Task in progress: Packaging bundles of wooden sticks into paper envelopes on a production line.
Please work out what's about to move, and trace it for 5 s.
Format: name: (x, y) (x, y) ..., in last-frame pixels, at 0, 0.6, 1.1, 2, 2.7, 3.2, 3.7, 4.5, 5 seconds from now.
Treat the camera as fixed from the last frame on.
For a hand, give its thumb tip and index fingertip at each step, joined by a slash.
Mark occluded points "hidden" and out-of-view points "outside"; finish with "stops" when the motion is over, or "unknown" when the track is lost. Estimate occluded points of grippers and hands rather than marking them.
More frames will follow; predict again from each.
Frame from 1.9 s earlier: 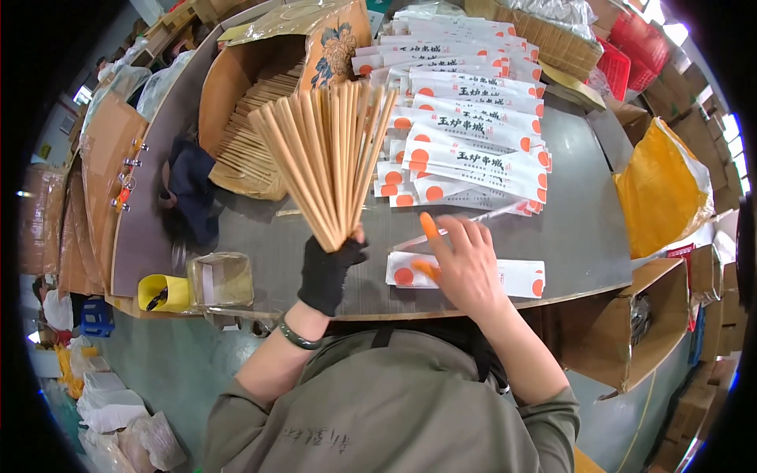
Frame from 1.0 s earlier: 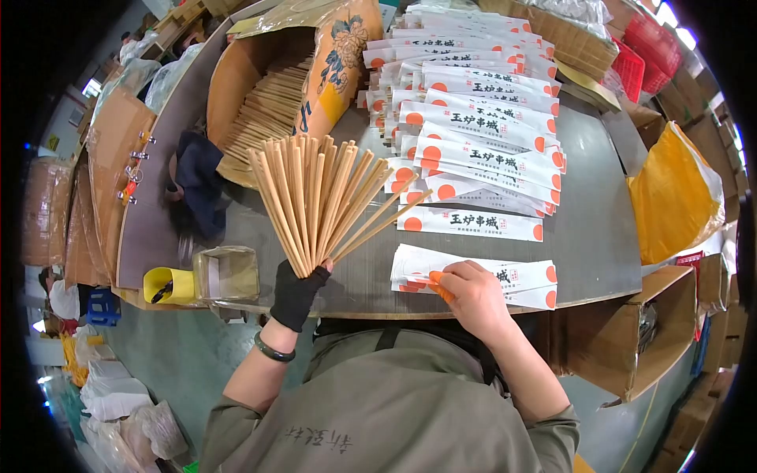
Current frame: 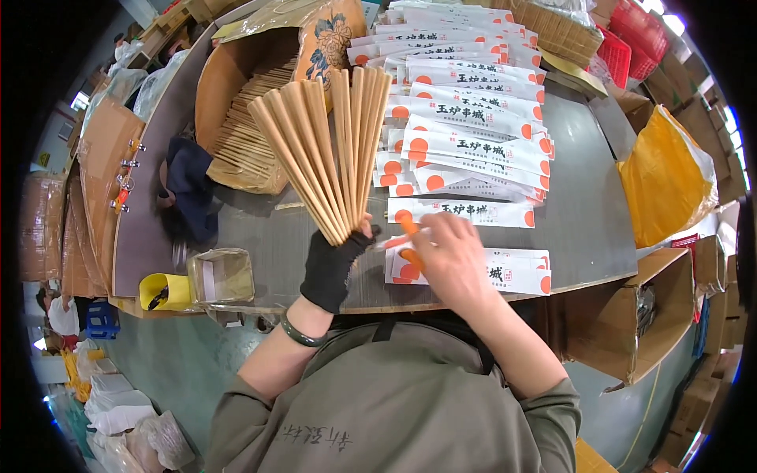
bundle of wooden chopsticks: (331, 154) (318, 188) (325, 207) (319, 188) (344, 151) (327, 178) (324, 198) (317, 175) (331, 211)
white printed paper sleeve: (447, 232) (465, 212) (465, 212) (465, 212) (465, 212) hidden hidden hidden hidden
white printed paper sleeve: (479, 272) (479, 275) (496, 248) (479, 228) stops
white printed paper sleeve: hidden hidden (461, 270) (483, 269) (453, 243) (464, 210) stops
white printed paper sleeve: hidden hidden hidden hidden (481, 276) (481, 277) (495, 257) (469, 191) (469, 191)
white printed paper sleeve: hidden hidden hidden hidden hidden hidden (460, 267) (471, 260) (487, 252)
left hand: (365, 232)/(364, 221) (328, 251)/(320, 241) (311, 266)/(305, 247) (328, 249)/(321, 241) (368, 227)/(366, 219) (336, 240)/(327, 228) (313, 255)/(306, 241) (330, 235)/(323, 229) (310, 245)/(298, 234)
right hand: (413, 256)/(413, 242) (438, 272)/(443, 267) (447, 260)/(454, 252) (444, 263)/(457, 263) (413, 250)/(413, 233) (432, 278)/(438, 267) (452, 258)/(460, 251) (438, 272)/(440, 264) (449, 260)/(458, 252)

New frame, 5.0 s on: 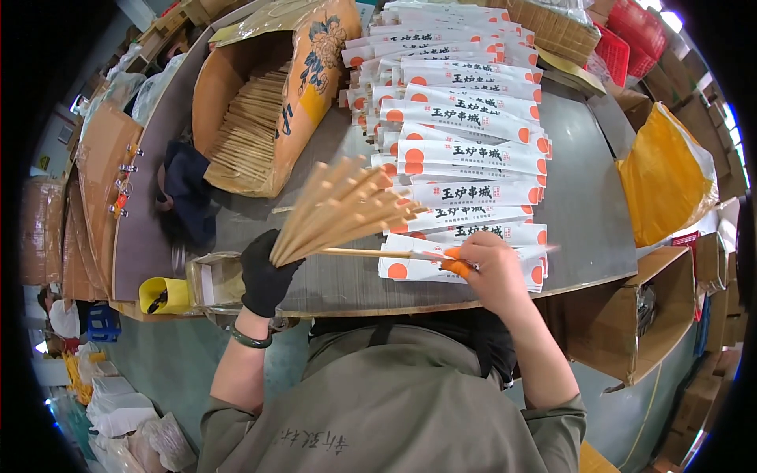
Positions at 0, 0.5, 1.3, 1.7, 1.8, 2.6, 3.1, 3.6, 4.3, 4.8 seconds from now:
bundle of wooden chopsticks: (326, 215) (315, 171) (316, 202) (341, 160) (329, 155) (313, 191) (307, 200) (301, 200) (368, 181) (348, 177)
white printed paper sleeve: (483, 254) (466, 219) (466, 219) (466, 219) (466, 219) hidden hidden hidden hidden hidden
white printed paper sleeve: hidden (463, 265) (488, 248) (441, 249) (470, 216) (484, 210) stops
white printed paper sleeve: hidden hidden hidden hidden hidden (463, 271) (484, 255) (487, 260) (456, 261) (456, 261)
left hand: (306, 250)/(294, 238) (332, 228)/(328, 226) (310, 265)/(304, 253) (360, 235)/(362, 227) (352, 223)/(353, 218) (322, 253)/(315, 248) (311, 264)/(304, 253) (302, 261)/(294, 250) (370, 256)/(366, 248) (367, 251)/(364, 248)
right hand: (445, 263)/(454, 254) (427, 288)/(421, 273) (446, 251)/(460, 251) (398, 261)/(398, 245) (417, 250)/(417, 228) (423, 281)/(425, 271) (448, 254)/(462, 255) (447, 261)/(457, 260) (421, 222)/(428, 211) (431, 204)/(435, 202)

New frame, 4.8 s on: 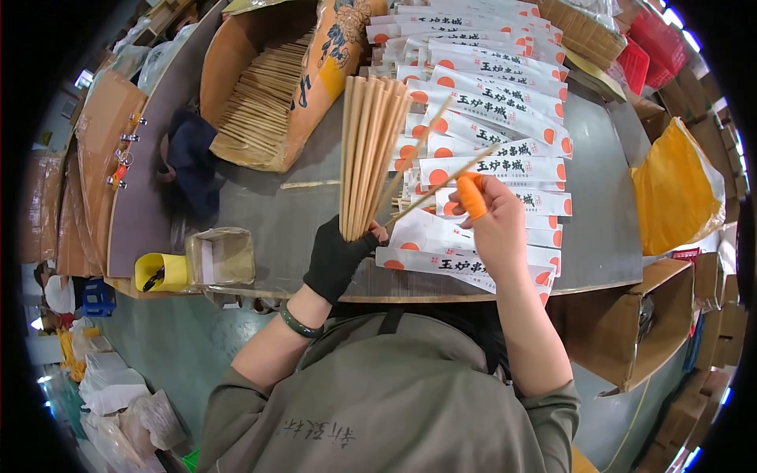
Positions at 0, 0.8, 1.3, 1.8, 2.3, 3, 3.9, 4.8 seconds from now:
bundle of wooden chopsticks: (367, 156) (372, 153) (356, 156) (319, 148) (312, 180) (310, 190) (316, 179) (311, 189)
single wooden chopstick: (442, 186) (464, 192) (481, 251) hidden hidden hidden hidden hidden
white printed paper sleeve: (467, 251) (467, 251) (467, 251) (467, 251) (467, 251) (467, 251) (467, 251) (489, 251)
left hand: (382, 235)/(377, 231) (386, 236)/(386, 234) (377, 229)/(381, 235) (344, 211)/(340, 209) (335, 207)/(350, 213) (337, 221)/(351, 222) (333, 228)/(374, 209) (314, 246)/(309, 240)
right hand: (455, 191)/(457, 190) (478, 170)/(463, 167) (542, 225)/(524, 218) (547, 347)/(553, 345) (437, 269)/(434, 247) (441, 272)/(442, 259) (441, 267)/(441, 255) (451, 242)/(462, 241)

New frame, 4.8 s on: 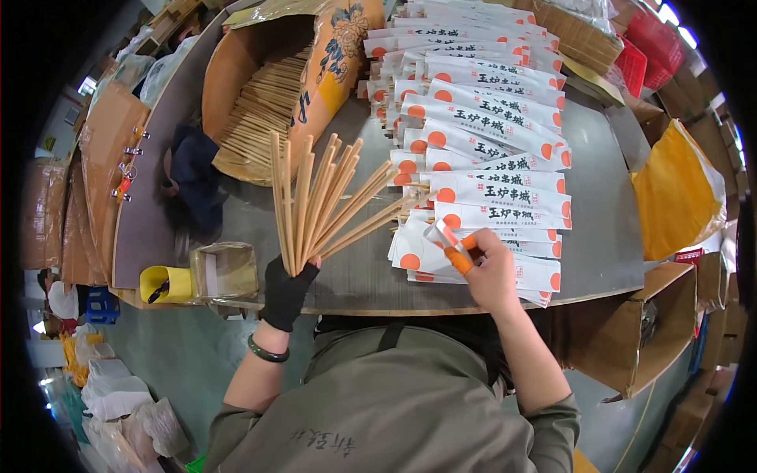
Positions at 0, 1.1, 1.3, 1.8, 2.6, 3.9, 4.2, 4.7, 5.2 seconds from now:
bundle of wooden chopsticks: (312, 205) (327, 166) (320, 175) (309, 187) (341, 169) (298, 199) (317, 213) (344, 170) (327, 192)
white printed paper sleeve: (487, 264) (483, 213) (483, 213) (483, 213) (483, 213) hidden hidden hidden hidden
white printed paper sleeve: hidden (478, 262) (477, 261) (496, 248) (489, 246) (482, 213) stops
white printed paper sleeve: hidden hidden hidden (468, 262) (468, 262) (483, 271) (495, 258) (479, 229) (479, 229)
white printed paper sleeve: hidden hidden hidden hidden hidden hidden (470, 273) (470, 273) (501, 262)
left hand: (316, 261)/(311, 254) (348, 226)/(346, 222) (333, 236)/(330, 232) (311, 242)/(305, 236) (341, 238)/(341, 221) (305, 259)/(305, 258) (304, 263)/(297, 255) (345, 233)/(346, 231) (325, 255)/(325, 253)
right hand: (451, 255)/(461, 254) (439, 280)/(437, 264) (442, 271)/(446, 262) (459, 259)/(469, 254) (447, 258)/(458, 250) (444, 268)/(454, 265) (450, 271)/(460, 266) (435, 288)/(429, 267) (451, 259)/(464, 258)

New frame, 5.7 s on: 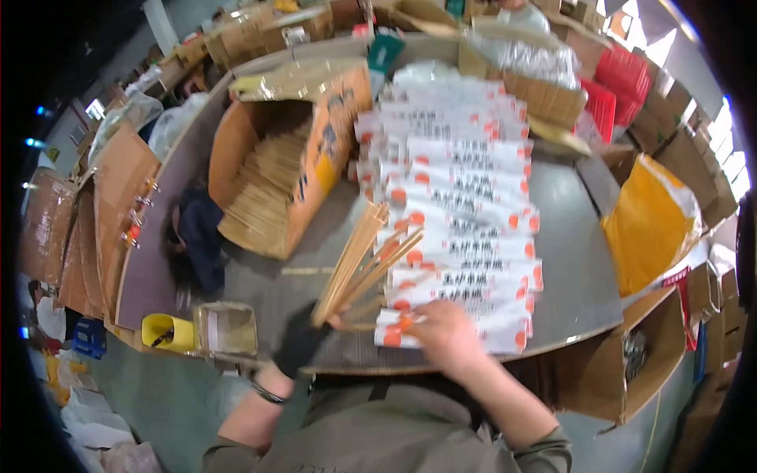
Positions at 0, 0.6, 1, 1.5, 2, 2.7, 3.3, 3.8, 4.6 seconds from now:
bundle of wooden chopsticks: (352, 263) (395, 231) (453, 223) (483, 233) (416, 178) (299, 265) (332, 265) (309, 273) (338, 306)
white printed paper sleeve: (455, 322) (450, 301) (450, 301) (450, 301) (447, 305) (497, 284) (483, 259) stops
left hand: (339, 322)/(341, 310) (380, 278)/(372, 274) (427, 247)/(420, 226) (452, 250)/(444, 236) (391, 229)/(379, 218) (311, 299)/(303, 290) (324, 308)/(319, 305) (309, 323)/(309, 319) (308, 336)/(298, 324)
right hand: (416, 336)/(408, 330) (416, 356)/(417, 338) (420, 355)/(418, 345) (423, 344)/(422, 334) (457, 310)/(458, 295) (497, 288)/(509, 279) (436, 340)/(431, 318) (422, 348)/(424, 342) (424, 336)/(426, 326)

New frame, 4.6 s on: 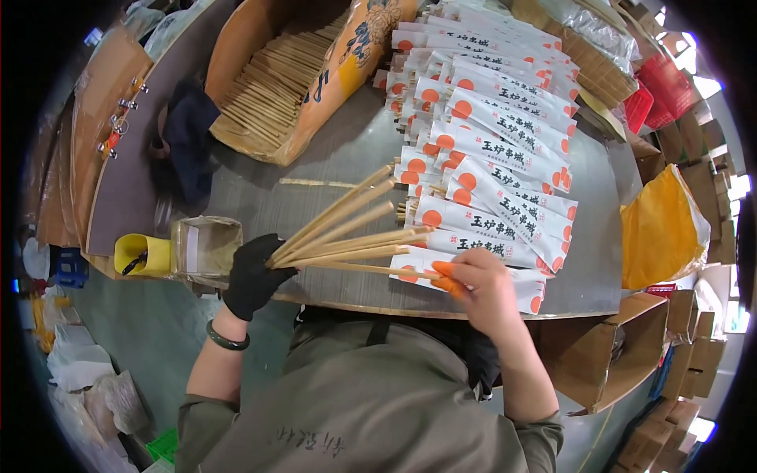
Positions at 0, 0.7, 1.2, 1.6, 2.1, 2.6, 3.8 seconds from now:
bundle of wooden chopsticks: (341, 231) (342, 176) (321, 186) (347, 210) (357, 179) (406, 160) (357, 214)
white printed paper sleeve: (479, 281) (486, 222) (486, 222) (486, 222) (486, 222) (486, 222) hidden
white printed paper sleeve: hidden (474, 284) (507, 272) (505, 272) (513, 258) (495, 254) (509, 213)
white printed paper sleeve: hidden hidden (476, 281) (476, 281) (476, 281) (476, 281) (509, 273)
left hand: (301, 262)/(291, 247) (323, 236)/(321, 238) (311, 250)/(304, 245) (306, 256)/(297, 249) (320, 230)/(313, 234) (389, 234)/(401, 229) (313, 256)/(308, 250)
right hand: (437, 280)/(441, 269) (432, 293)/(432, 281) (464, 261)/(477, 263) (463, 270)/(468, 261) (479, 260)/(491, 255) (421, 270)/(419, 258) (464, 273)/(472, 267)

